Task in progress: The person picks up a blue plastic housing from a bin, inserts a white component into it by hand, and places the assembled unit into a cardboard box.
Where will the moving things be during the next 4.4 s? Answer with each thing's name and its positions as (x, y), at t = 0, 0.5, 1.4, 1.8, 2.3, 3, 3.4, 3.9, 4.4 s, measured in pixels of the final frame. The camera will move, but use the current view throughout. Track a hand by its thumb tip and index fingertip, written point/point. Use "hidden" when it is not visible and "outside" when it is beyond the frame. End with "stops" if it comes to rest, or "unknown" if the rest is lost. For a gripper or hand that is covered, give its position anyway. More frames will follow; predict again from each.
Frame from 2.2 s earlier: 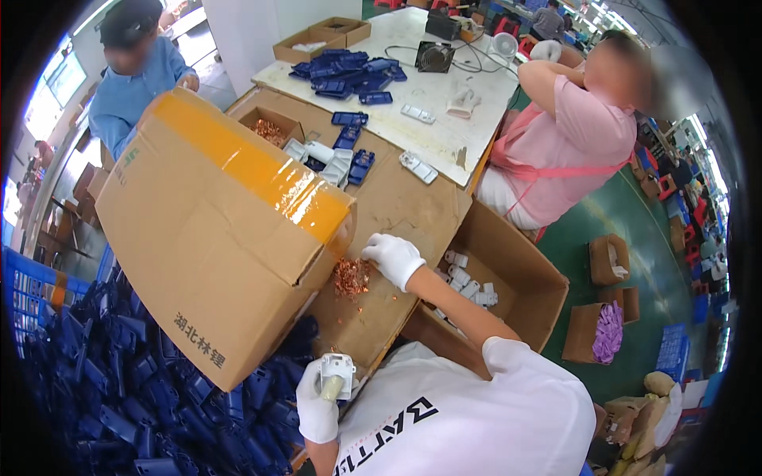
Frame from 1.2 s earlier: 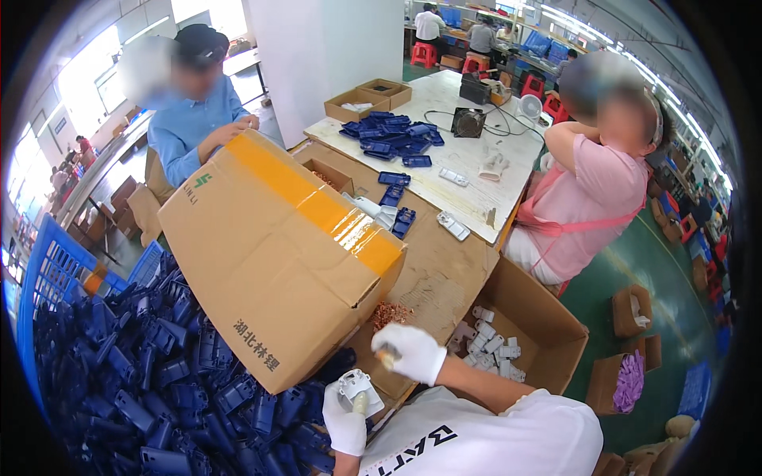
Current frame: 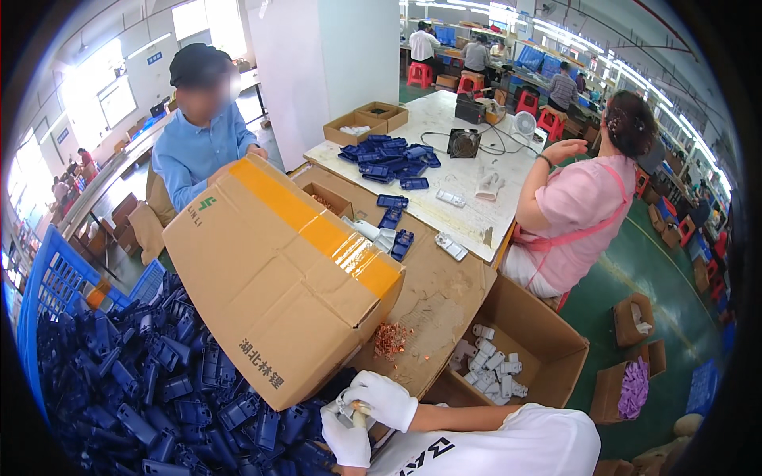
white plastic housing: (354, 408) (358, 409) (362, 418) (366, 423) (362, 424) (343, 418) (347, 418) (352, 419) (352, 427)
left hand: (359, 410)/(342, 403) (359, 413)/(348, 409) (365, 420)/(348, 410) (359, 421)/(357, 414) (355, 418)/(351, 415) (346, 414)/(336, 400) (348, 412)/(344, 401) (352, 407)/(343, 395) (347, 411)/(339, 399)
right hand: (353, 407)/(345, 399) (352, 409)/(348, 397) (361, 412)/(356, 402) (369, 420)/(363, 412) (368, 425)/(357, 411) (366, 430)/(345, 412) (375, 428)/(355, 412) (380, 420)/(353, 406) (379, 421)/(348, 408)

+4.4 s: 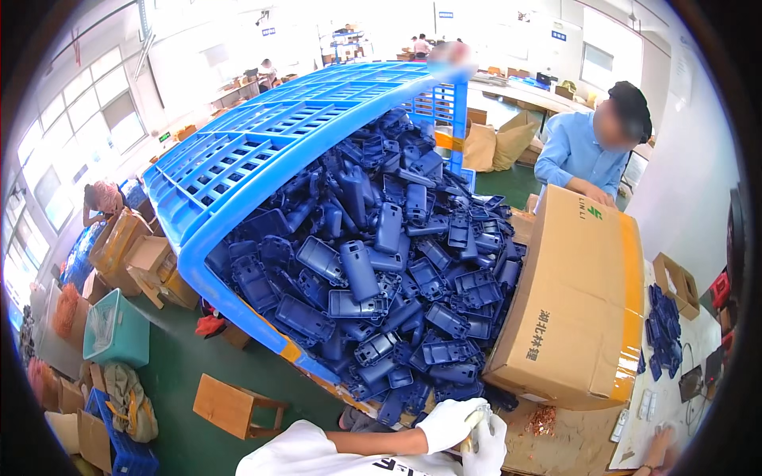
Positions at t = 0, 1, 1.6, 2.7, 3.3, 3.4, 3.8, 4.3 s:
white plastic housing: (479, 422) (613, 425) (608, 433) stops
white plastic housing: hidden hidden (604, 374) (601, 371) (503, 427) (503, 423) (488, 432) (491, 433)
left hand: (483, 412)/(488, 400) (474, 425)/(482, 416) (472, 425)/(484, 419) (474, 428)/(481, 422) (504, 434)/(509, 419) (500, 428)/(507, 415) (486, 437)/(495, 429) (494, 439)/(494, 428)
right hand: (468, 439)/(481, 411) (595, 432)/(607, 426) (580, 387)/(587, 375) (601, 381)/(604, 379) (478, 450)/(494, 437) (472, 450)/(486, 439) (544, 445)/(553, 435) (540, 434)/(542, 431)

